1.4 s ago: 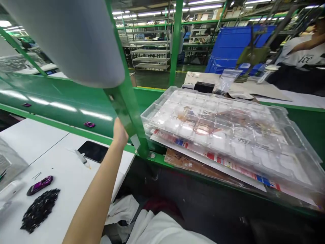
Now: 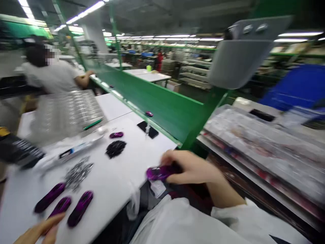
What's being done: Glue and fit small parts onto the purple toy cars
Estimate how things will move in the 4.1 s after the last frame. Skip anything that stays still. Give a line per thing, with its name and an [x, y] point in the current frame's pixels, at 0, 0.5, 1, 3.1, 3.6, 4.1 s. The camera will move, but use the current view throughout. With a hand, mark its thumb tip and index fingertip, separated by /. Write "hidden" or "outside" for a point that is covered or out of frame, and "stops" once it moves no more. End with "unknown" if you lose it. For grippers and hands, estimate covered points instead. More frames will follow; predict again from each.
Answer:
purple toy car: [50, 197] [50, 197] [50, 197] [51, 197] [98, 180] [136, 166]
purple toy car: [60, 209] [60, 209] [60, 209] [126, 175] [247, 121] hidden
purple toy car: [160, 173] hidden hidden hidden [219, 125] [219, 125]

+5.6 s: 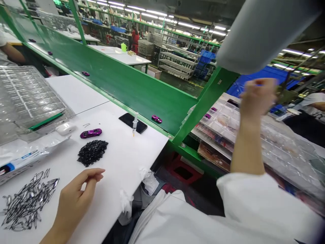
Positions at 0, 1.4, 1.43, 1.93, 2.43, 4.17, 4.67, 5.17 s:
purple toy car: [157, 119] [157, 119] [157, 119] [118, 178] [124, 173] [124, 172] [125, 172] [127, 171]
glue syringe: [135, 123] [135, 123] [135, 123] [133, 130] [111, 164] hidden [108, 166] hidden
left hand: [95, 177]/[103, 172] [172, 196]/[167, 177] [172, 196]/[167, 177] [107, 191]/[105, 180] [103, 186]/[104, 182] stops
right hand: [248, 89]/[243, 86] [140, 127]/[141, 118] [143, 124]/[146, 111] [132, 127]/[130, 133] [114, 156]/[116, 168] unknown

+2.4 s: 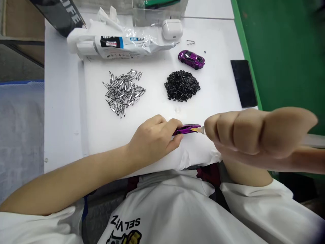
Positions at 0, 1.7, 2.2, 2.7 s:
glue syringe: [259, 136] hidden [247, 133] hidden

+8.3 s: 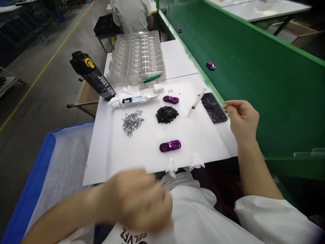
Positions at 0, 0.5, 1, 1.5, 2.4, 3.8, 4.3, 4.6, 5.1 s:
left hand: [171, 203]/[165, 187] [164, 153]/[167, 142] [164, 151]/[167, 145] [163, 147]/[165, 141] [163, 144]/[165, 140] stops
right hand: [228, 107]/[221, 104] [173, 124]/[172, 124] [169, 122]/[171, 124] [178, 130]/[177, 130] [170, 143]/[168, 144] [170, 143]/[170, 143] [169, 141]/[169, 142] [169, 142]/[168, 142] [169, 144]/[166, 144]

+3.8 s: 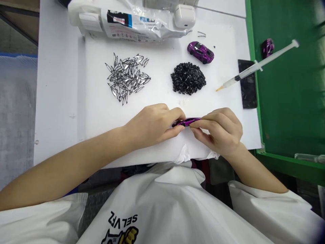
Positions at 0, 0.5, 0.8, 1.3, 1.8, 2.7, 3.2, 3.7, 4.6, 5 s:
white wiping cloth: [183, 154] [183, 154] [183, 154] [183, 154] [183, 154] [173, 153] [171, 157] [168, 163] [169, 168] [182, 176]
small black-edged clear window part: hidden hidden hidden hidden hidden [146, 75] [166, 127] [187, 183] [196, 193] [207, 190]
left hand: [182, 126]/[181, 119] [182, 126]/[181, 119] [182, 126]/[181, 119] [181, 126]/[181, 119] [180, 129]/[182, 121] [171, 165]/[164, 154] [171, 177]/[165, 175] [170, 164]/[175, 173] [172, 179]/[174, 184] [197, 191]/[194, 182]
right hand: [191, 126]/[190, 127] [190, 123]/[189, 125] [189, 125]/[190, 125] [188, 127]/[188, 129] [208, 122]/[205, 121] [149, 73]/[146, 75] [177, 89]/[178, 95] [193, 184]/[184, 180] [207, 189]/[209, 197] [212, 188]/[217, 195]

